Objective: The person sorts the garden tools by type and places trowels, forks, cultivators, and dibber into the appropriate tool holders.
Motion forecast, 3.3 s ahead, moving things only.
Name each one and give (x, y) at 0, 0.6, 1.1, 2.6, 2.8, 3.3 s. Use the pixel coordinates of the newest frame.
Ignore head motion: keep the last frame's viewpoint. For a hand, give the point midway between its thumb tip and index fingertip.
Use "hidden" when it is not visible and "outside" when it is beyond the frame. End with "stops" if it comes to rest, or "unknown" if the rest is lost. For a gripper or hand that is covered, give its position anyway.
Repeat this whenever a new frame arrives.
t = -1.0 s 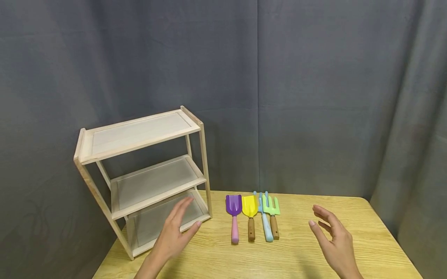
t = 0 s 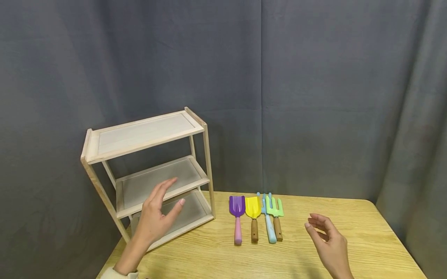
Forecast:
left hand: (184, 186) (168, 178) (153, 171) (107, 148) (104, 146) (97, 145)
right hand: (305, 213) (302, 214) (301, 214) (294, 218) (293, 219) (290, 220)

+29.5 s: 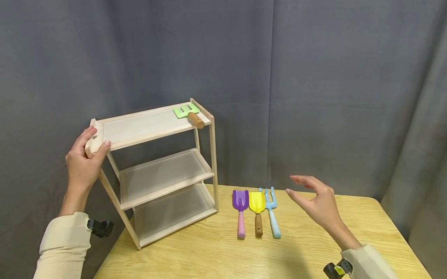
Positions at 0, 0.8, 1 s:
right hand: (287, 182) (289, 191) (289, 192)

